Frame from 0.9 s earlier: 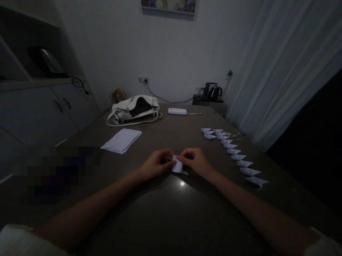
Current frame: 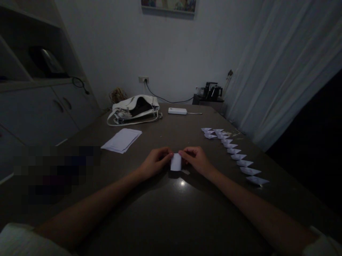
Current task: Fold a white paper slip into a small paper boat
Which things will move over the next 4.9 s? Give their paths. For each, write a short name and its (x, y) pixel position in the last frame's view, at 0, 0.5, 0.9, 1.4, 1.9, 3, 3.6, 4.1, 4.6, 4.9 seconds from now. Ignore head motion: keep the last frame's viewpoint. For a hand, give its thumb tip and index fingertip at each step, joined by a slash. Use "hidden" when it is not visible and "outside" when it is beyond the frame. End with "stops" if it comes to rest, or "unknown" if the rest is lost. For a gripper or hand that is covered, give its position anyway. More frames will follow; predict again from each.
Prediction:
right hand: (177, 153)/(180, 159) (179, 153)/(182, 160) (176, 157)/(181, 164) (176, 156)/(181, 167) (176, 156)/(181, 167) (175, 158)/(182, 170) (174, 159)/(182, 171) (172, 161)/(180, 171) stops

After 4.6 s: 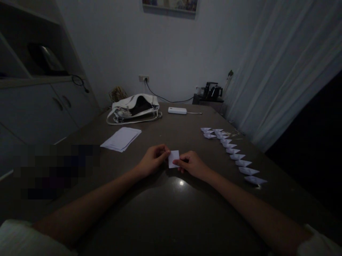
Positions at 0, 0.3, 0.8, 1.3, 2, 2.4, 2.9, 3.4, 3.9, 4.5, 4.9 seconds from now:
folded white paper slip: (174, 159) (174, 159) (170, 164) (171, 164) (170, 165) (168, 165) (169, 165) stops
right hand: (172, 162)/(178, 170) (171, 161)/(179, 171) (178, 158)/(177, 158) (177, 159)/(178, 159) (176, 162)/(178, 163) (170, 171)/(171, 171) (172, 170)/(172, 170) (175, 165)/(174, 166) (178, 157)/(179, 159) (180, 156)/(181, 158) (180, 156)/(181, 157)

